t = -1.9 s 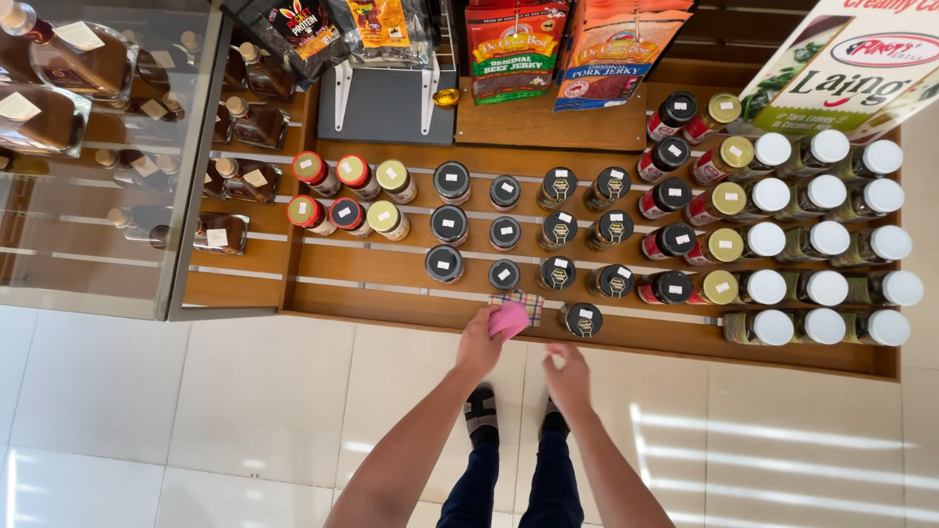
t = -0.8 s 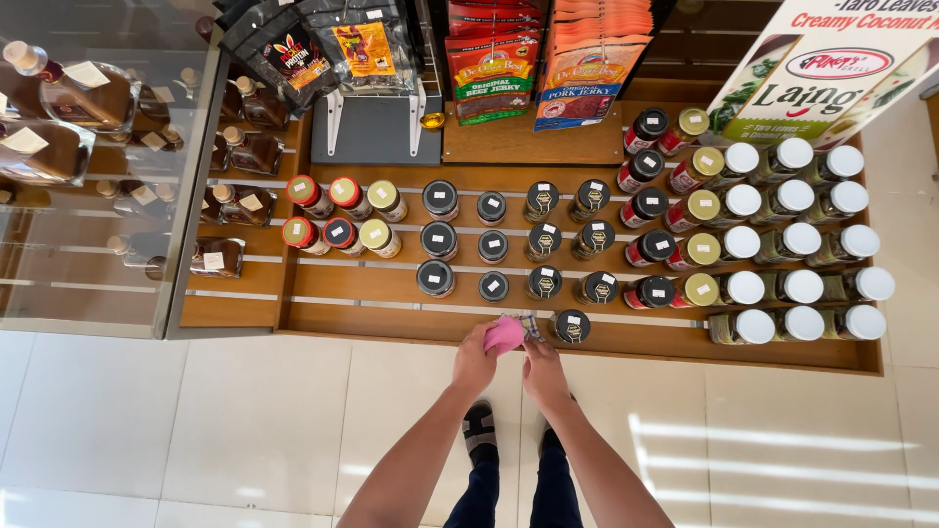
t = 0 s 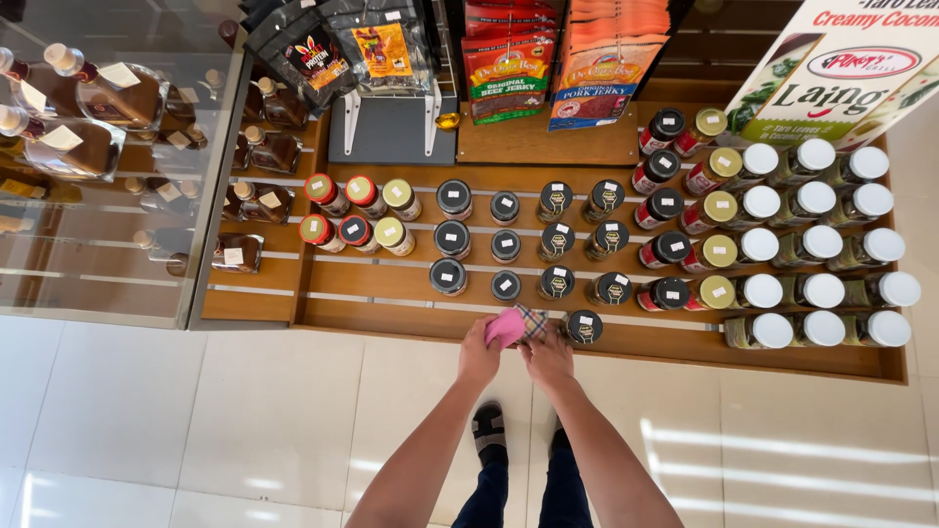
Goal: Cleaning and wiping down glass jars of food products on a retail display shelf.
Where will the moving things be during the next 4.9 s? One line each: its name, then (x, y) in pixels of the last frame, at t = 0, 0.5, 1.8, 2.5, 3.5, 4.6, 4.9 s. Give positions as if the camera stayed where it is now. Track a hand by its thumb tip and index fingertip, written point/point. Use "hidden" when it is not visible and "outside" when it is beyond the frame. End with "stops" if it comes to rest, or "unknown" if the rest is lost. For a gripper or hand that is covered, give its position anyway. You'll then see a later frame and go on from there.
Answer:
plaid cloth: (534, 324) (546, 339) (553, 324) (612, 339) (528, 323) stops
glass jar with black and gold lid: (582, 327) (582, 327) (585, 328) (679, 345) (571, 327) stops
left hand: (494, 337)/(494, 317) (508, 332)/(506, 311) (545, 334)/(546, 315) (598, 343)/(613, 331) (512, 333)/(524, 318) (494, 333)/(478, 305) (482, 331)/(477, 321)
right hand: (520, 345)/(527, 334) (552, 364)/(552, 365) (574, 340)/(596, 310) (667, 345)/(692, 330) (554, 335)/(573, 312) (564, 356)/(608, 317) (576, 389)/(618, 355)

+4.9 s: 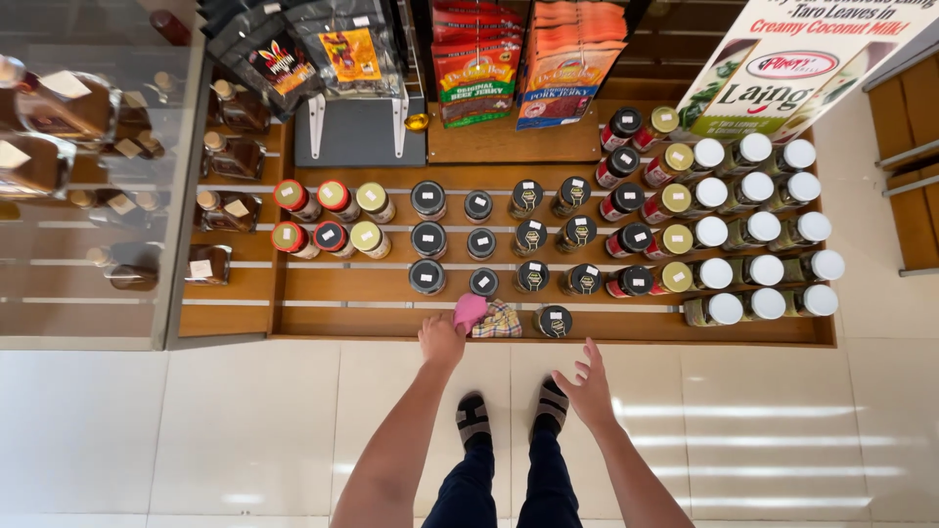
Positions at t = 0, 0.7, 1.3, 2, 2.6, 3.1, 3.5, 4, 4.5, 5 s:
pink cloth: (469, 311) (541, 314) (577, 293) (534, 216) (515, 244) (514, 233) (564, 171) (550, 195) (579, 198) (619, 172)
glass jar with black and gold lid: (572, 195) (572, 195) (572, 195) (572, 195) (557, 187) (600, 153) (624, 186) (634, 196) (677, 186) (720, 183)
left hand: (461, 325)/(455, 316) (535, 369)/(534, 341) (613, 353)/(595, 291) (575, 176)/(565, 171) (551, 188)/(546, 184) (543, 204)/(539, 192) (587, 181)/(588, 119) (550, 190)/(558, 156) (609, 197)/(620, 178) (655, 247)/(699, 194)
right hand: (554, 373)/(590, 339) (582, 331)/(571, 314) (597, 319)/(586, 301) (595, 181)/(591, 184) (552, 198)/(565, 162) (591, 158)/(615, 134) (621, 189)/(641, 167) (641, 213)/(672, 163) (634, 232)/(681, 169) (720, 217)/(702, 169)

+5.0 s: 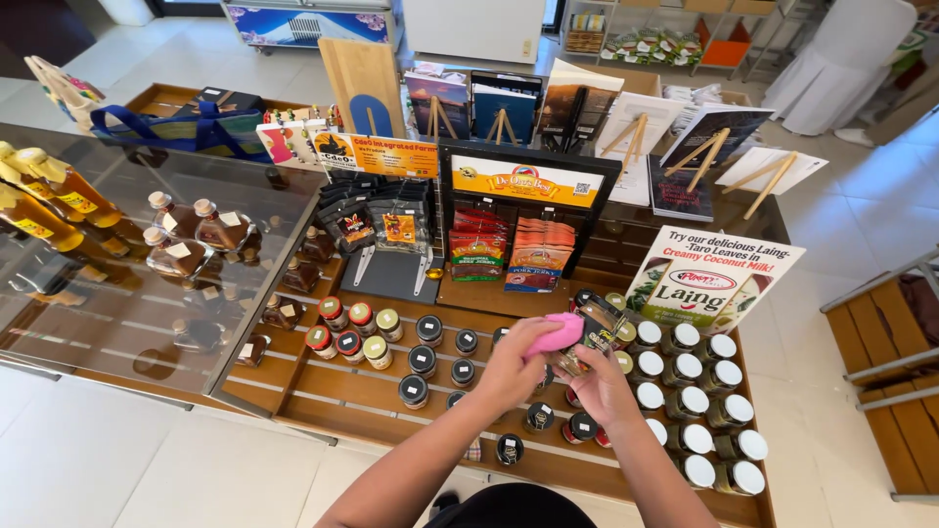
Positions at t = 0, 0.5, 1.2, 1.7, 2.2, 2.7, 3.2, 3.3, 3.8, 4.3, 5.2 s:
pink cloth: (558, 333) (540, 318) (578, 325) (578, 324) (585, 343) (567, 383) (560, 383) (554, 364) (550, 323) (546, 334) (540, 345)
glass jar with black and gold lid: (593, 334) (587, 355) (578, 375) (603, 359) (604, 353) (603, 348) (608, 346) (610, 346) (594, 358) (577, 360) (544, 397)
left hand: (536, 355)/(556, 325) (532, 328)/(534, 298) (548, 332)/(578, 314) (555, 354)/(573, 319) (565, 374)/(587, 340) (563, 372)/(572, 346) (554, 373)/(561, 348) (551, 366)/(551, 332) (541, 347)/(550, 310) (538, 357)/(546, 321) (536, 335)/(553, 326)
right hand: (582, 348)/(579, 323) (576, 365)/(574, 338) (565, 392)/(577, 352) (608, 355)/(594, 343) (609, 352)/(596, 337) (592, 360)/(608, 331) (591, 354)/(609, 329) (598, 352)/(609, 329) (608, 347)/(583, 344) (591, 346)/(571, 342) (534, 415)/(546, 381)

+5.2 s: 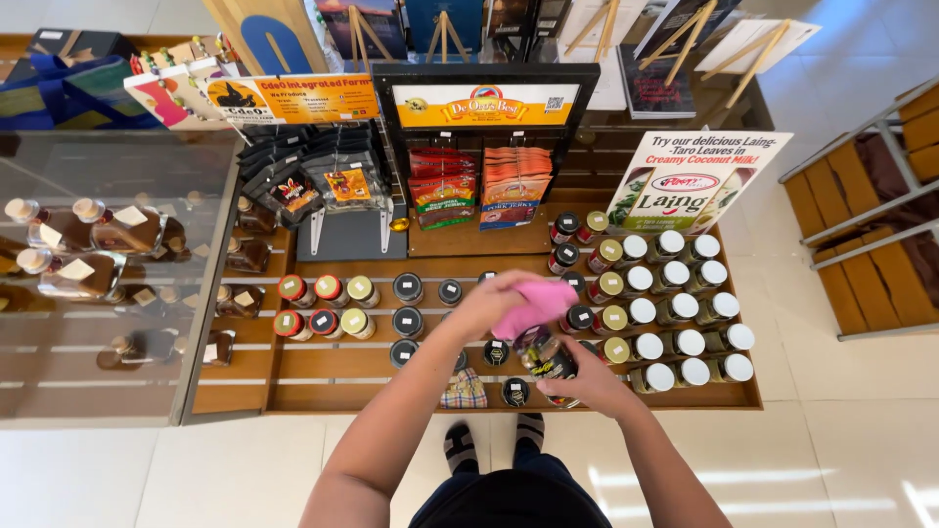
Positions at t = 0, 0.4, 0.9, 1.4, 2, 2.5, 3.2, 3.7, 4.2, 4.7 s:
pink cloth: (534, 307) (539, 304) (507, 278) (503, 281) (501, 295) (504, 299) (506, 304) (507, 308) (470, 307) (491, 316)
glass jar with black and gold lid: (544, 356) (587, 297) (543, 259) (530, 264) (529, 273) stops
left hand: (528, 297)/(545, 284) (531, 305)/(541, 276) (502, 281)/(506, 259) (498, 286)/(495, 264) (497, 299)/(495, 278) (500, 303)/(499, 282) (502, 307)/(500, 286) (503, 311)/(500, 291) (466, 311)/(455, 289) (486, 319)/(479, 298)
right hand: (539, 386)/(544, 340) (581, 298)/(574, 284) (531, 268)/(539, 255) (517, 276)/(529, 264) (517, 284)/(529, 267) (522, 290)/(543, 269) (520, 283)/(527, 257) (520, 286)/(528, 256) (522, 324)/(542, 292) (524, 315)/(534, 294)

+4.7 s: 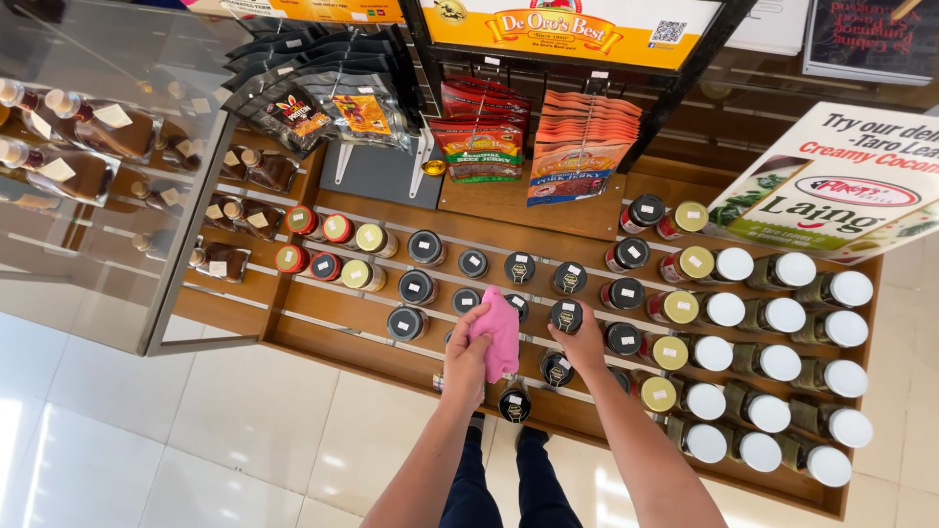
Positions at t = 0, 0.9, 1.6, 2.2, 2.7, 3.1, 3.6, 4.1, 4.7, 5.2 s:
pink cloth: (496, 333) (481, 420) outside hidden outside outside outside outside outside outside
glass jar with black and gold lid: (565, 317) (544, 398) (532, 457) (627, 511) outside outside outside outside (622, 525) (677, 504)
left hand: (488, 335)/(487, 307) (526, 310)/(552, 311) (498, 436)/(553, 449) (569, 526)/outside (574, 439)/(595, 403) (585, 412)/(612, 375) (590, 504)/(622, 480) (559, 446)/(575, 400) (602, 387)/(630, 350) (596, 410)/(610, 377)
right hand: (548, 326)/(569, 302) (522, 369)/(587, 317) (510, 411)/(565, 357) (614, 442)/(625, 380) (697, 441)/(691, 392) (616, 472)/(669, 421) (671, 459)/(676, 403) (675, 450)/(627, 405) (667, 452)/(618, 418) (645, 451)/(667, 396)

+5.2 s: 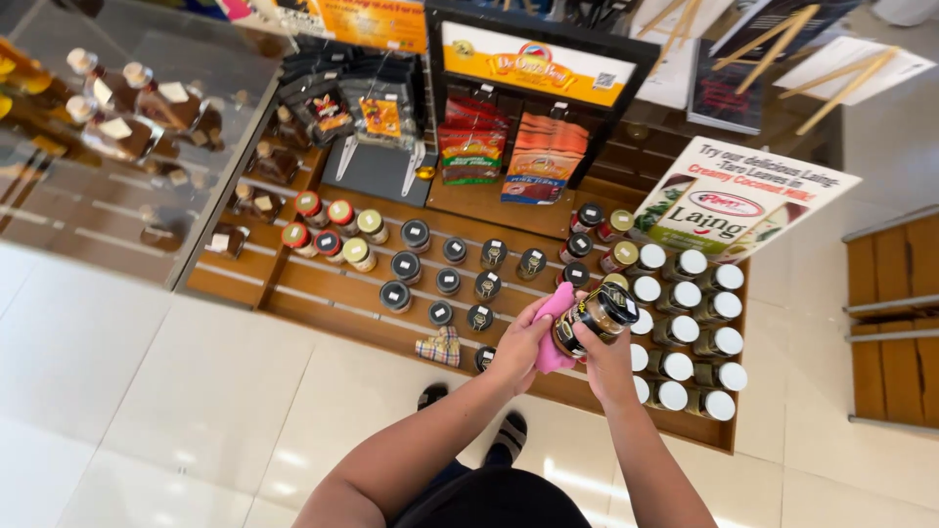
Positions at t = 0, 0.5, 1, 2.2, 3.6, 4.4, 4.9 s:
pink cloth: (553, 330) (472, 324) (474, 291) (496, 265) stops
plaid cloth: (439, 346) (439, 346) (439, 346) (526, 307) (507, 284) (494, 351) (498, 350)
glass jar with black and gold lid: (594, 320) (537, 330) (507, 317) (578, 340) (562, 293) (538, 292) (535, 298)
left hand: (547, 314)/(557, 296) (470, 325)/(465, 324) (472, 297)/(471, 294) (514, 313)/(521, 296) (494, 289)/(501, 278) (504, 317)/(504, 314) (504, 315)/(507, 312)
right hand: (579, 325)/(594, 294) (527, 339)/(535, 317) (498, 319)/(508, 306) (575, 338)/(576, 325) (554, 291)/(569, 281) (523, 299)/(541, 286) (519, 308)/(535, 288)

